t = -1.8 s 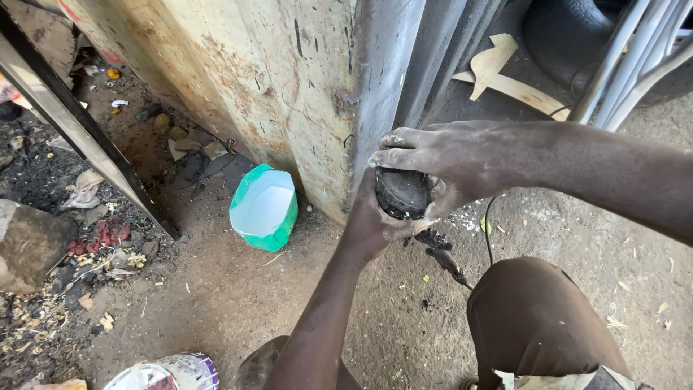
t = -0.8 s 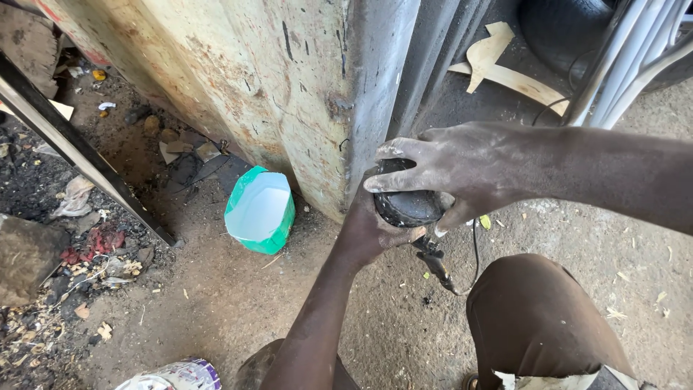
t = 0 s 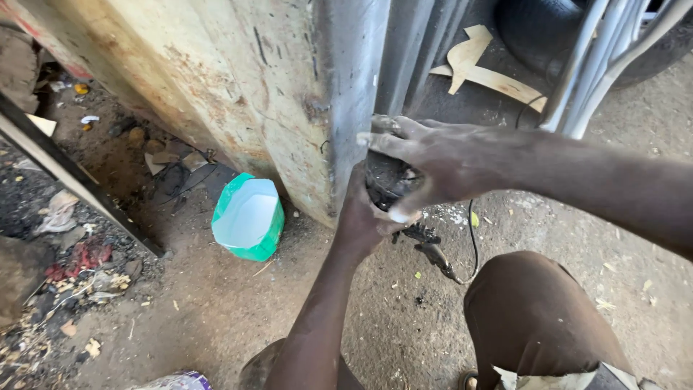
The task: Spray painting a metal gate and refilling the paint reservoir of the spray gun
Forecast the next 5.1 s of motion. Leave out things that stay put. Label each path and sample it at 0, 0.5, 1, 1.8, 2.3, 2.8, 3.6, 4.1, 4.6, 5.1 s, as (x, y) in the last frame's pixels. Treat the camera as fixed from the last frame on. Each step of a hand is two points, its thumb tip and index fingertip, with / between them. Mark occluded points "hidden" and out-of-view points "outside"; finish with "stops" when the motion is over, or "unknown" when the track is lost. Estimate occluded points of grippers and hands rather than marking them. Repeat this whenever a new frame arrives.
black spray gun with lidded paint cup: (401, 204) (405, 196) (417, 188) (503, 116) outside hidden outside outside outside outside
left hand: (368, 173)/(376, 161) (365, 198)/(353, 171) (384, 215)/(354, 170) (512, 141)/(460, 73) unknown
right hand: (385, 212)/(369, 144) (388, 201)/(383, 137) (383, 172)/(403, 128) (594, 80)/(553, 75) unknown

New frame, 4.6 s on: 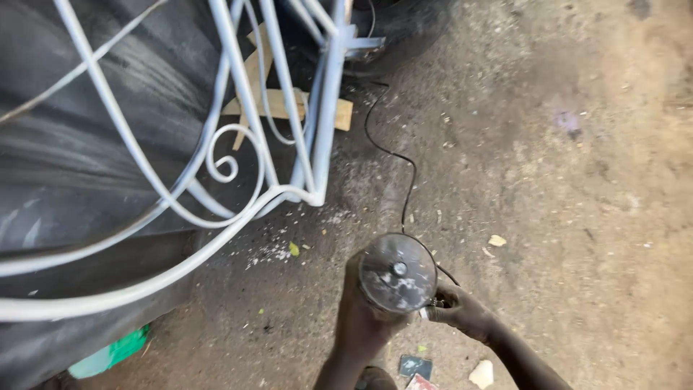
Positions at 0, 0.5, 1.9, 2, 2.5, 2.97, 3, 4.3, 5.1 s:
black spray gun with lidded paint cup: (401, 282) (465, 153) (443, 21) (445, 19) (447, 13) (431, 35) (431, 35) (396, 145) (434, 33)
left hand: (417, 313)/(372, 251) (491, 126)/(445, 56) (476, 52)/(461, 67) (479, 52)/(463, 67) (479, 49)/(462, 63) (477, 61)/(459, 79) (477, 60)/(459, 79) (446, 166)/(440, 168) (462, 82)/(449, 88)
right hand: (421, 316)/(413, 293) (465, 224)/(464, 218) (462, 73)/(461, 75) (463, 72)/(466, 76) (465, 69)/(479, 77) (459, 76)/(481, 80) (460, 76)/(481, 80) (434, 171)/(442, 177) (448, 81)/(450, 88)

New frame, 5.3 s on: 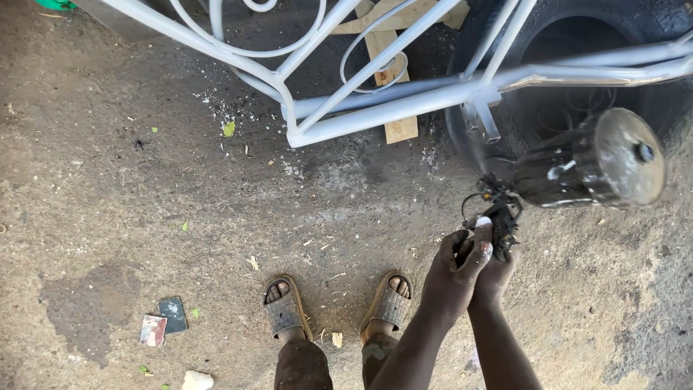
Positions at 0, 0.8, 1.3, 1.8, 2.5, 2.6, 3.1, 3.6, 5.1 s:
black spray gun with lidded paint cup: (533, 186) (379, 179) (478, 194) (379, 188) (483, 189) (476, 184) (412, 155) (629, 80) hidden
left hand: (485, 246)/(474, 239) (377, 257)/(375, 246) (427, 253)/(419, 241) (367, 257)/(364, 246) (402, 242)/(404, 222) (403, 240)/(408, 220) (366, 226)/(370, 218) (449, 145)/(460, 140) unknown
right hand: (481, 233)/(480, 240) (368, 236)/(370, 257) (428, 238)/(421, 239) (365, 246)/(372, 259) (411, 232)/(406, 231) (410, 228)/(409, 225) (371, 224)/(370, 239) (478, 149)/(484, 149) outside/(674, 26)

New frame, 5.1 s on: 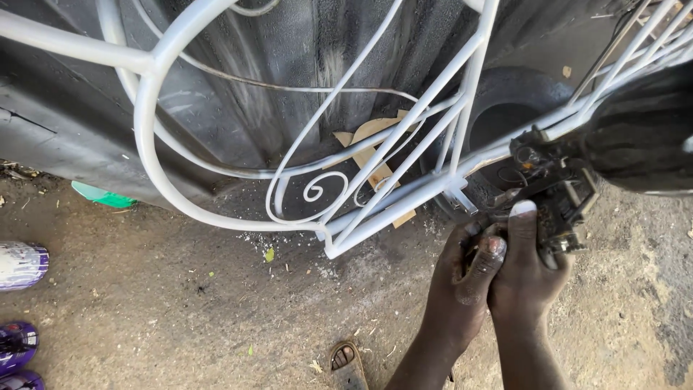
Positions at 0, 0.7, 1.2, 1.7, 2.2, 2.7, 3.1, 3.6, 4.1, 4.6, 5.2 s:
black spray gun with lidded paint cup: (596, 157) (609, 127) outside outside hidden hidden hidden hidden hidden outside (243, 131)
left hand: (496, 244)/(500, 219) (505, 275)/(489, 225) (608, 139)/(536, 113) unknown
right hand: (518, 214)/(525, 216) (504, 241)/(486, 226) outside/(639, 92) outside unknown

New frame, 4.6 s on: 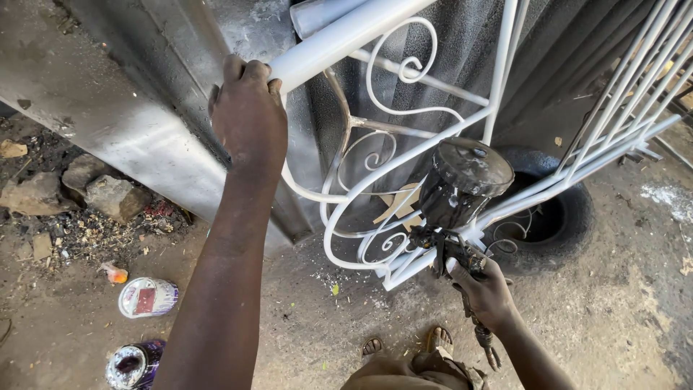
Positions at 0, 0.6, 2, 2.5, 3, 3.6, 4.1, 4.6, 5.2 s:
black spray gun with lidded paint cup: (453, 212) (409, 235) (511, 108) (585, 42) (549, 71) (535, 64) (519, 107) (566, 116) (525, 191)
left hand: (277, 89)/(267, 76) (277, 87)/(268, 73) (257, 89)/(276, 69) (262, 94)/(272, 69) (267, 94)/(273, 69) (268, 96)/(272, 71) (270, 97)/(272, 70) (272, 94)/(276, 67) (292, 111)/(278, 74)
right hand: (451, 264)/(445, 266) (402, 285)/(401, 282) (468, 168)/(463, 163) (532, 115)/(525, 116) (504, 138)/(501, 133) (490, 133)/(483, 133) (491, 154)/(492, 159) (529, 157)/(529, 163) (497, 230)/(493, 230)

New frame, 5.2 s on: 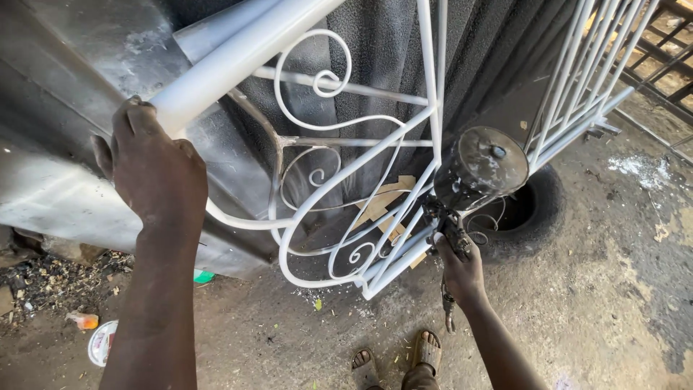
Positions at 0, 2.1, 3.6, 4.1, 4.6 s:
black spray gun with lidded paint cup: (463, 195) (412, 263) outside outside outside
right hand: (439, 239)/(437, 239) (391, 299)/(390, 308) (579, 64)/(561, 80) outside outside

